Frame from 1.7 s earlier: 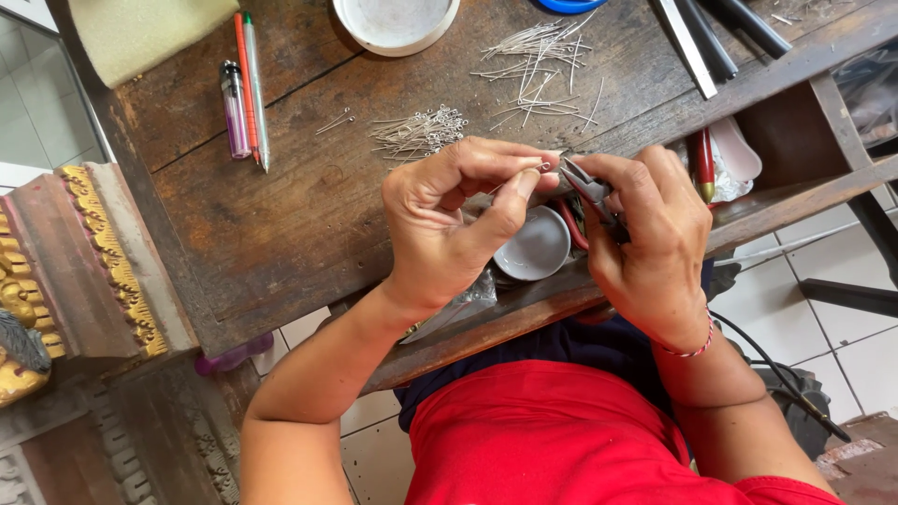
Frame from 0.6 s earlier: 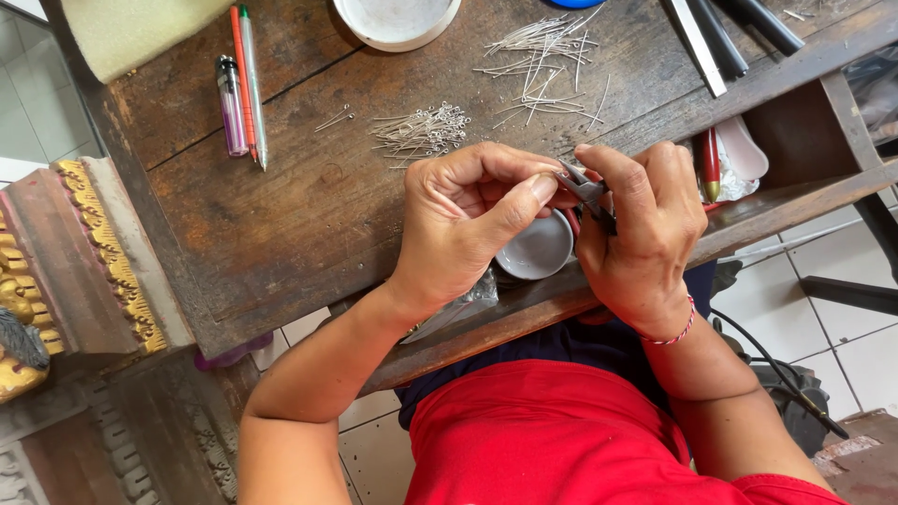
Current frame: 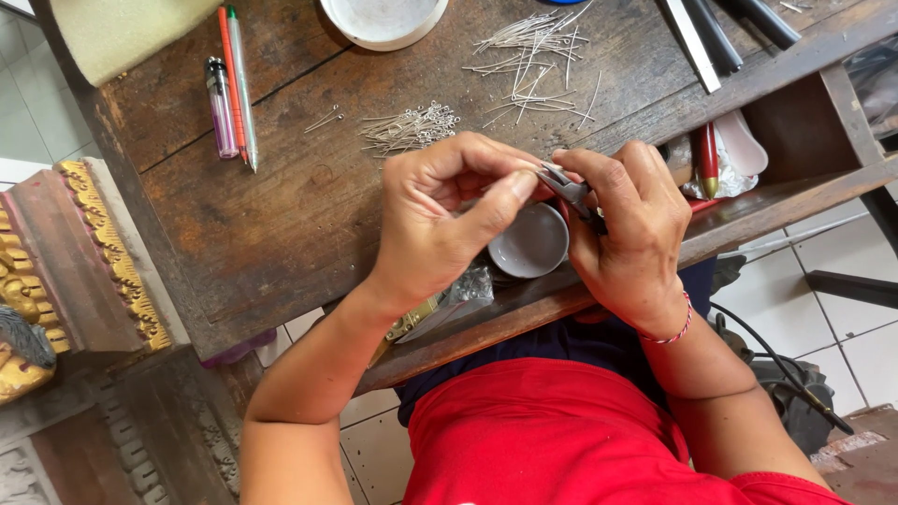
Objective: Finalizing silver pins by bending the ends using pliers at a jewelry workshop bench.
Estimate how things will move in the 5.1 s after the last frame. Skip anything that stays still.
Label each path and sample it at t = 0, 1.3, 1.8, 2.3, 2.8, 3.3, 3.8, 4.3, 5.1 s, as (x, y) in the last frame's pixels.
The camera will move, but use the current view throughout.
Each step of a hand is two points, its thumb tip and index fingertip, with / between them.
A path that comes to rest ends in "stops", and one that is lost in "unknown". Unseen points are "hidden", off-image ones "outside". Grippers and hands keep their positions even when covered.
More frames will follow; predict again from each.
small metal pliers: (575, 195) (645, 192) (659, 183) (620, 215) (577, 223) (574, 224) (625, 211) (606, 225) (611, 223)
thin silver pin: (521, 173) (346, 149) (358, 151) (506, 215) (500, 223) (501, 220) (366, 165) hidden hidden
left hand: (529, 179)/(534, 179) (349, 152)/(353, 149) (366, 154)/(367, 150) (517, 218)/(523, 213) (510, 231)/(519, 225) (509, 227)/(518, 221) (363, 165)/(366, 168) (421, 170)/(422, 138) (432, 143)/(395, 103)
right hand: (574, 180)/(564, 157) (610, 171)/(609, 163) (595, 189)/(607, 163) (590, 195)/(595, 178) (585, 212)/(555, 178) (581, 220)/(548, 186) (593, 187)/(595, 175) (575, 204)/(576, 194) (583, 198)/(578, 192)

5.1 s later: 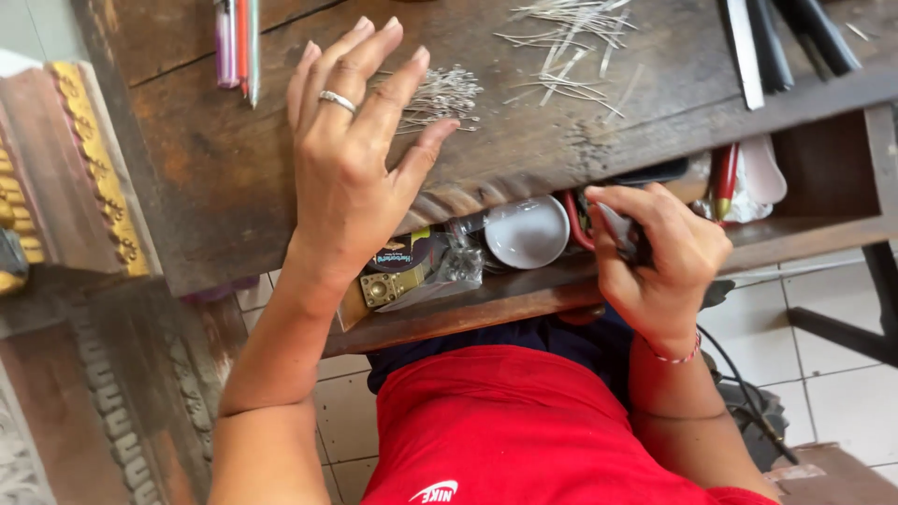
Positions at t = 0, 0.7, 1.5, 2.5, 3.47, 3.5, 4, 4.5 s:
small metal pliers: (626, 234) (598, 234) (591, 234) (637, 211) (603, 194) (602, 189) (636, 199) (639, 207)
thin silver pin: hidden hidden hidden (547, 177) (547, 173) (545, 172) (576, 171) (545, 173)
left hand: (455, 113)/(424, 61) (585, 72)/(578, 91) (611, 72)/(651, 61) (549, 166)/(541, 132) (560, 176)/(536, 203) (558, 173)/(535, 201) (581, 211)/(585, 183) (575, 182)/(581, 174)
right hand: (603, 202)/(599, 195) (614, 237)/(586, 200) (613, 238)/(582, 205) (613, 210)/(609, 165) (610, 188)/(594, 158) (611, 188)/(594, 155) (624, 202)/(608, 172) (606, 213)/(595, 189)

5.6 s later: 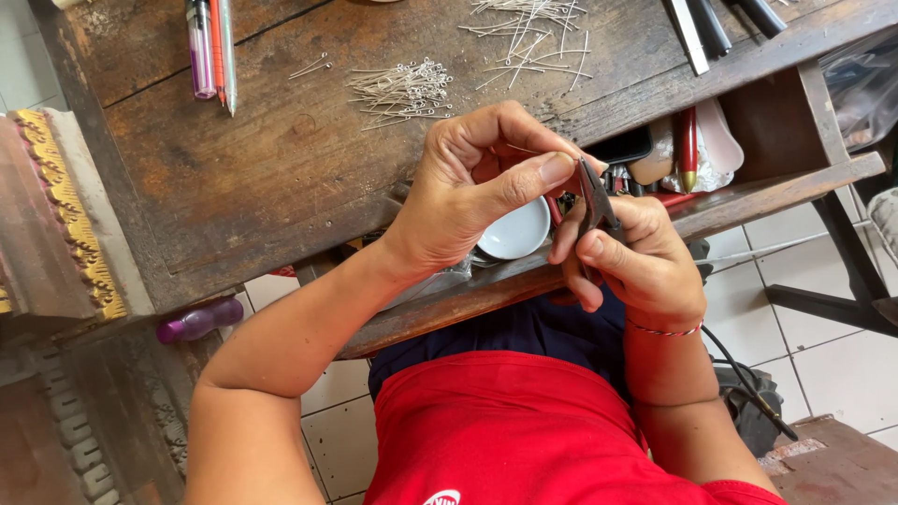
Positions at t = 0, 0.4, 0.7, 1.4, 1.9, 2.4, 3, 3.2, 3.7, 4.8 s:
small metal pliers: (596, 205) (590, 188) (596, 188) (604, 194) (607, 207) (616, 222) (605, 233) (606, 232) (611, 232) (601, 227)
thin silver pin: (544, 154) (536, 150) (539, 162) (547, 163) (552, 169) (562, 183) stops
left hand: (563, 167)/(563, 163) (552, 151)/(540, 158) (555, 164)/(544, 170) (565, 172)/(557, 173) (563, 178)/(556, 178) (572, 196)/(567, 191) (571, 201)/(566, 196) (570, 199)/(565, 199) (571, 201)/(564, 201) (573, 193)/(565, 199)
right hand: (583, 239)/(558, 257) (568, 219)/(550, 230) (568, 212)/(549, 222) (568, 210)/(554, 217) (573, 222)/(550, 215) (588, 244)/(558, 245) (581, 257)/(545, 246) (583, 257)/(546, 249) (590, 259)/(554, 262) (567, 233)/(548, 227)

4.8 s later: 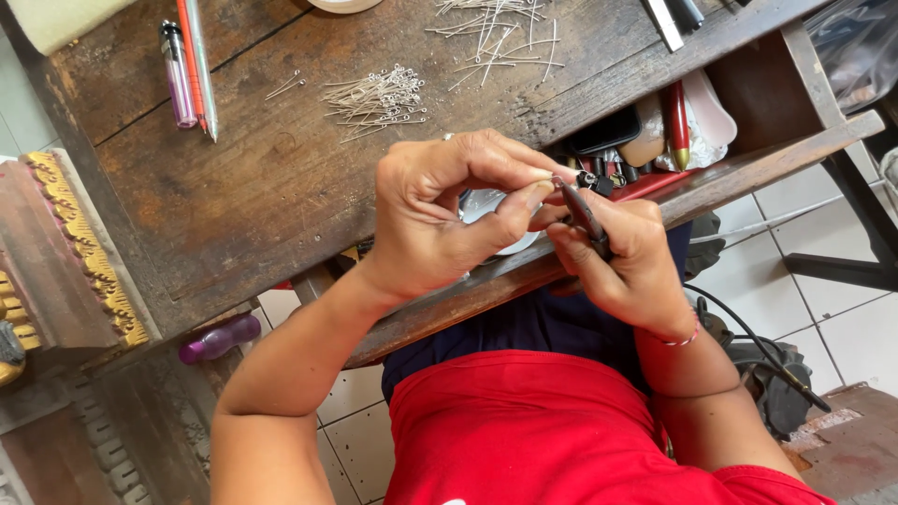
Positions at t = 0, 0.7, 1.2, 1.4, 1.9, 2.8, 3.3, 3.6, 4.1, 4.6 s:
small metal pliers: (585, 217) (585, 223) (588, 225) (586, 220) (591, 218) (563, 149) (562, 158) (563, 165) (576, 184) (575, 193)
thin silver pin: (530, 182) (520, 189) (522, 190) (522, 183) (539, 180) (470, 127) (472, 131) (471, 137) (488, 143) (491, 157)
left hand: (545, 189)/(537, 195) (538, 199)/(536, 196) (539, 198)/(536, 196) (541, 192)/(539, 189) (551, 185)/(550, 186) (484, 125)/(492, 124) (487, 129)/(492, 130) (487, 136)/(494, 140) (496, 147)/(493, 151) (509, 162)/(523, 157)
right hand: (551, 227)/(533, 222) (556, 239)/(530, 208) (556, 238)/(537, 234) (558, 232)/(537, 190) (561, 226)/(545, 207) (590, 146)/(550, 84) (577, 157)/(541, 115) (595, 156)/(549, 114) (532, 210)/(521, 179) (537, 205)/(533, 152)

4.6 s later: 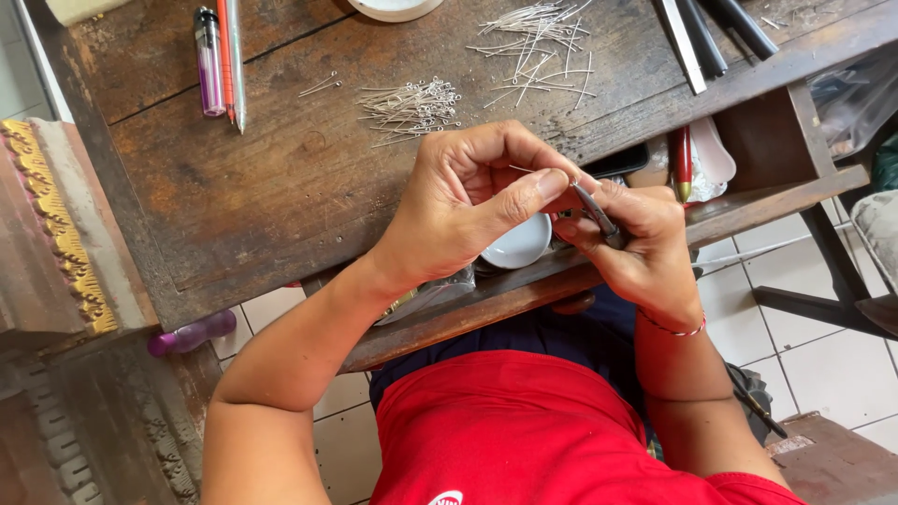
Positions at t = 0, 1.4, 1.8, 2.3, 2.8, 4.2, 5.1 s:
small metal pliers: (598, 215) (586, 210) (585, 216) (586, 215) (573, 215) (592, 199) (600, 203)
thin silver pin: (542, 175) (529, 172) (527, 170) (535, 176) (544, 175) (532, 159) (537, 177)
left hand: (560, 182)/(572, 178) (554, 179)/(552, 180) (549, 183)/(552, 181) (553, 178)/(548, 181) (555, 185)/(552, 183) (537, 165)/(548, 166) (560, 186)/(556, 188)
right hand: (559, 223)/(561, 172) (555, 221)/(556, 243) (564, 224)/(551, 206) (565, 220)/(561, 199) (561, 213)/(557, 198) (576, 205)/(564, 189) (594, 188)/(577, 158)

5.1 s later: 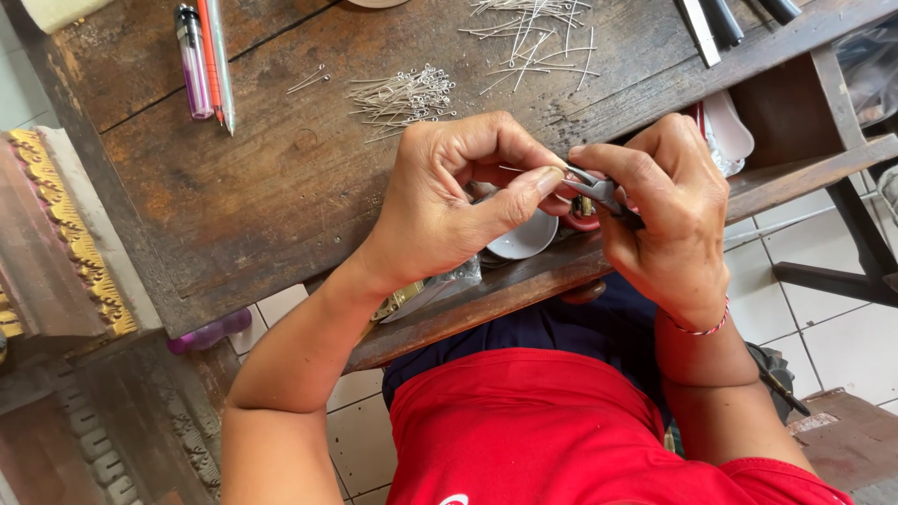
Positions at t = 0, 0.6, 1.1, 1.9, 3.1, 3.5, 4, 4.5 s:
small metal pliers: (605, 194) (604, 194) (608, 186) (597, 198) (560, 204) (558, 204) stops
thin silver pin: (535, 173) (539, 175) (547, 160) (506, 131) (485, 98) (498, 106) (512, 120) (514, 125)
left hand: (558, 182)/(555, 184) (559, 185)/(558, 186) (563, 165)/(561, 167) (518, 126)/(524, 144) (492, 98)/(514, 107) (505, 108)/(518, 110) (522, 124)/(528, 125) (526, 127)/(534, 130)
right hand: (598, 178)/(578, 148) (609, 191)/(579, 163) (595, 176)/(586, 160) (575, 185)/(563, 178) (562, 205)/(544, 186) stops

